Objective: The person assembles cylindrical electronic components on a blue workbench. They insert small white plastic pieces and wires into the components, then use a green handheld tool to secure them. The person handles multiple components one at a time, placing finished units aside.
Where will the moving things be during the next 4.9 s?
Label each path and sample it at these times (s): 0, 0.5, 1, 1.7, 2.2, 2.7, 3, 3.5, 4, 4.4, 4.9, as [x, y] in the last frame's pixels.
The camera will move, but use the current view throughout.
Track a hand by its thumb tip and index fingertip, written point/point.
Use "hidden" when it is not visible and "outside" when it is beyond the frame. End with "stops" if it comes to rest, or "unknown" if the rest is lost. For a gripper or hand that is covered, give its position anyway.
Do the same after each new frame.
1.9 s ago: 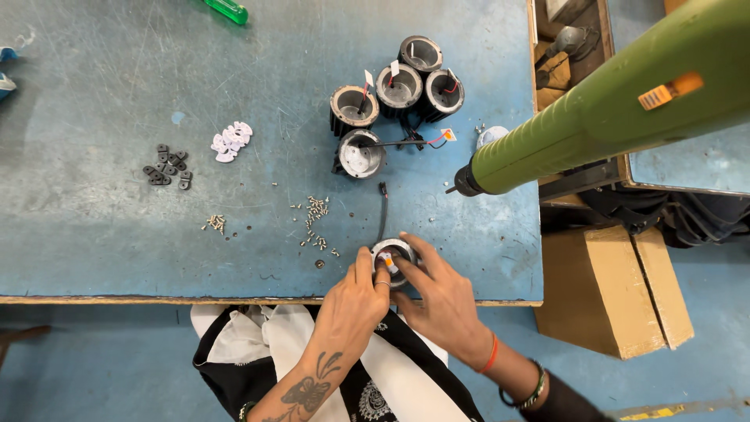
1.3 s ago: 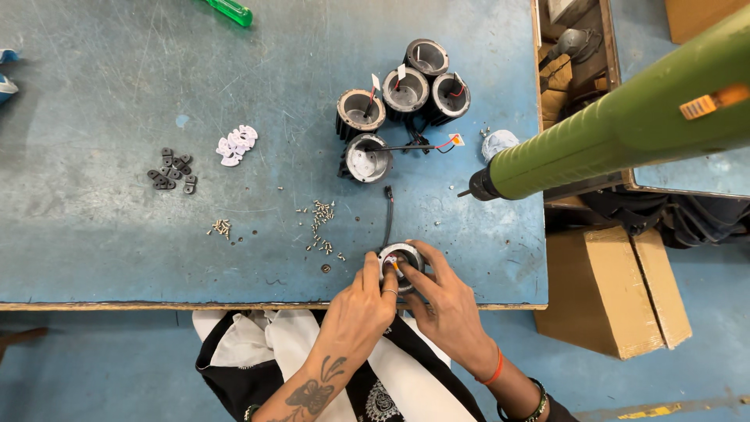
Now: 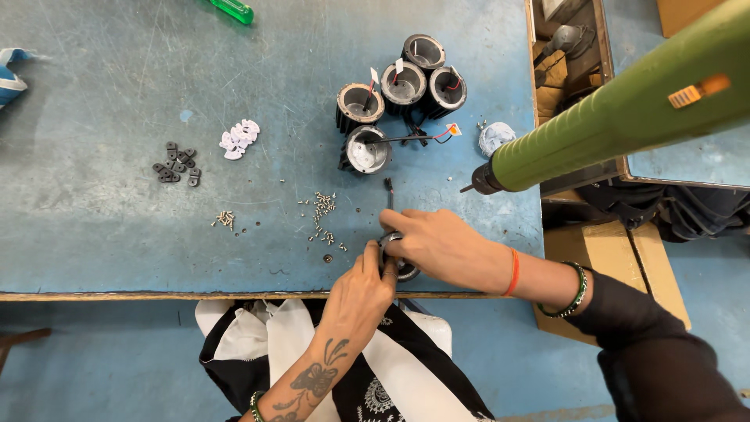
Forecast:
right hand: [412, 257]/[400, 252] [411, 261]/[407, 254] [413, 265]/[405, 250] [413, 264]/[403, 251] [406, 257]/[398, 227] [411, 256]/[385, 222] [412, 256]/[381, 220] [407, 263]/[381, 231] [403, 255]/[387, 236] [407, 253]/[390, 237] [348, 196]/[333, 192]

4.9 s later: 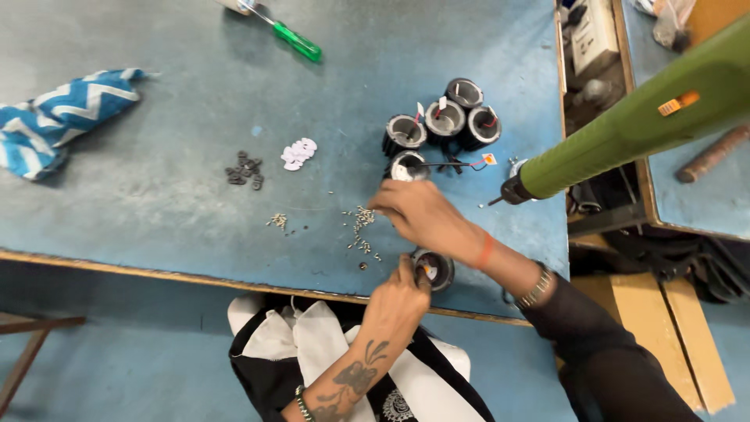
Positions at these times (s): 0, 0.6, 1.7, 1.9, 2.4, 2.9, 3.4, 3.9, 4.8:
green electric screwdriver: [642, 117] [642, 117] [650, 94] [653, 92] [658, 97] [696, 141] [664, 268] [591, 249] [528, 238]
small metal screw: hidden hidden [474, 211] [474, 207] [479, 214] [504, 234] [466, 273] hidden hidden
left hand: [409, 293]/[413, 272] [411, 285]/[417, 266] [392, 294]/[407, 266] [391, 295]/[407, 267] [393, 293]/[407, 268] [395, 292]/[408, 267] [398, 300]/[412, 271] [402, 296]/[413, 273] [409, 293]/[414, 274]
right hand: [386, 212]/[373, 208] [355, 216]/[360, 208] [477, 215]/[480, 204] [476, 213]/[478, 203] [488, 220]/[494, 204] outside/[643, 118] [665, 328]/[616, 230] [574, 297]/[535, 227] [525, 278]/[486, 222]

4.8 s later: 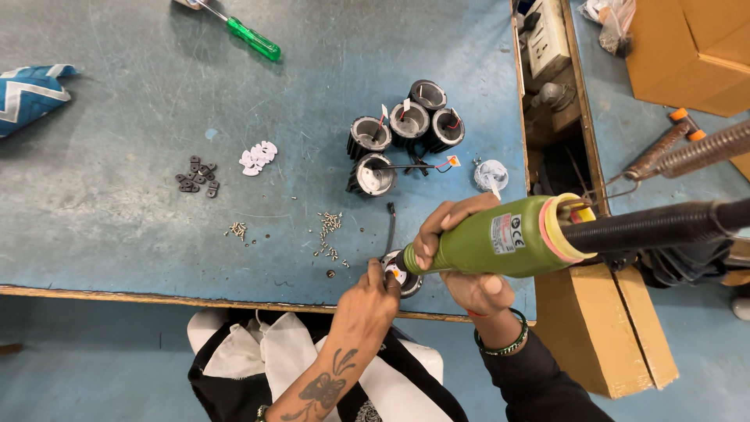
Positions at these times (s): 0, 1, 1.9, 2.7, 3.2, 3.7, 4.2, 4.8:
green electric screwdriver: [492, 240] [525, 243] [493, 248] [489, 239] [495, 237] [502, 237] [552, 231] [648, 203]
right hand: [491, 279]/[453, 224] [524, 288]/[487, 216] [495, 296]/[458, 216] [485, 281]/[460, 209] [492, 277]/[464, 208] [492, 282]/[475, 203] [535, 279]/[509, 200] [583, 256]/[609, 184]

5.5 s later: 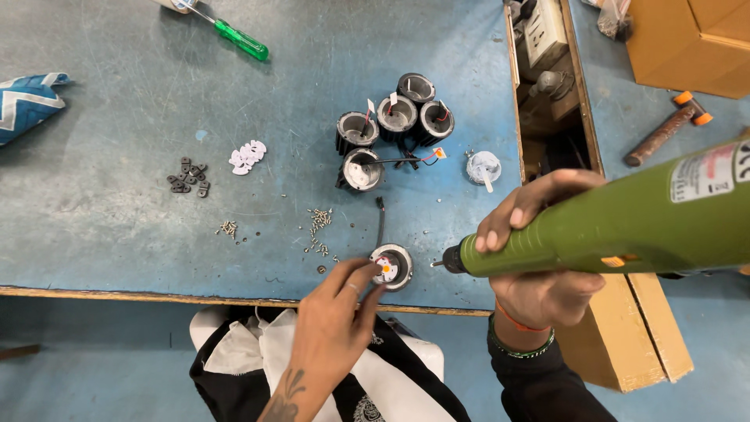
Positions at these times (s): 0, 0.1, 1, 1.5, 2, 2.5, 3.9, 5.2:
green electric screwdriver: [621, 225] [623, 224] [636, 218] [548, 56] stops
left hand: [378, 291]/[373, 268] [411, 292]/[398, 259] [431, 284]/[418, 250] [385, 296]/[380, 270] [367, 293]/[378, 269] [372, 291]/[380, 268] [367, 294]/[371, 277] [367, 299]/[375, 275]
right hand: [603, 290]/[562, 179] [616, 288]/[558, 185] [633, 291]/[567, 176] [508, 256]/[562, 238] [397, 301]/[401, 272] [394, 301]/[398, 275] [396, 269]/[369, 236] [399, 266]/[379, 252]

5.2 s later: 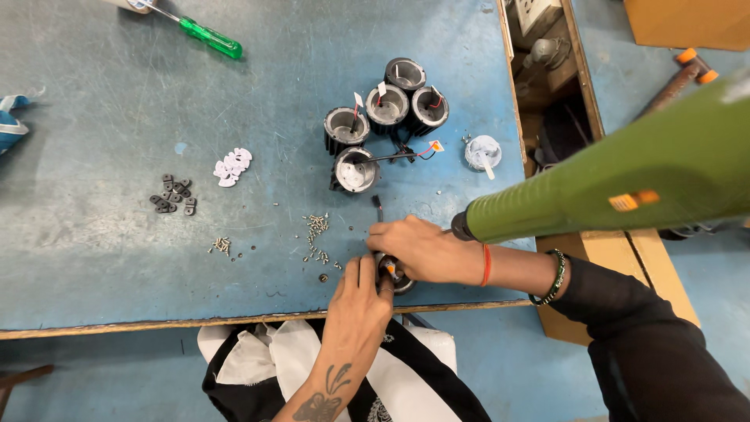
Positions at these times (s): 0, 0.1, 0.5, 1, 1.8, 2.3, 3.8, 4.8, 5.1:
green electric screwdriver: [627, 176] [627, 176] [627, 176] [627, 176] [627, 176] [627, 176] hidden [594, 82] [549, 73]
black cylindrical lamp housing with LED chip: [394, 272] [394, 271] [394, 270] [394, 269] [394, 271] [395, 270] [399, 220] [394, 256] [390, 260]
left hand: [374, 299]/[380, 274] [374, 299]/[379, 271] [377, 297]/[377, 275] [375, 296]/[379, 276] [374, 296]/[378, 277] [373, 294]/[375, 278] [400, 227]/[384, 225] [374, 281]/[376, 269] [370, 285]/[374, 269]
right hand: [404, 262]/[382, 250] [404, 261]/[383, 251] [406, 260]/[385, 253] [401, 262]/[378, 252] [401, 264]/[374, 247] [402, 267]/[381, 238] [399, 158]/[409, 126] [447, 226]/[447, 206] [439, 215]/[441, 200]

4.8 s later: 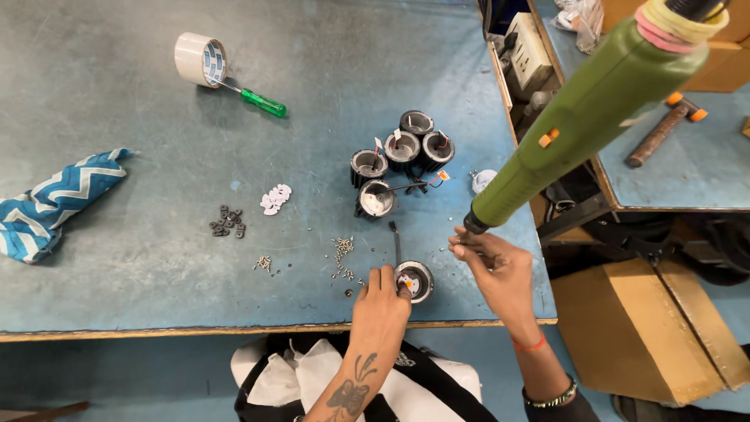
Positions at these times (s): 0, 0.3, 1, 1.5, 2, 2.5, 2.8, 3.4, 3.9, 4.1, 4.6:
green electric screwdriver: [580, 123] [544, 116] [544, 123] [533, 118] [535, 111] [532, 111] [530, 117] [553, 117] [549, 128] [548, 134] [551, 139]
right hand: [459, 247]/[458, 231] [451, 239]/[452, 225] [438, 242]/[442, 231] [429, 235]/[434, 227] [441, 227]/[445, 221] [446, 227]/[448, 215] [448, 226]/[448, 217] [445, 234]/[448, 215] [446, 237]/[452, 227] [443, 244]/[448, 236] [438, 251]/[447, 243]

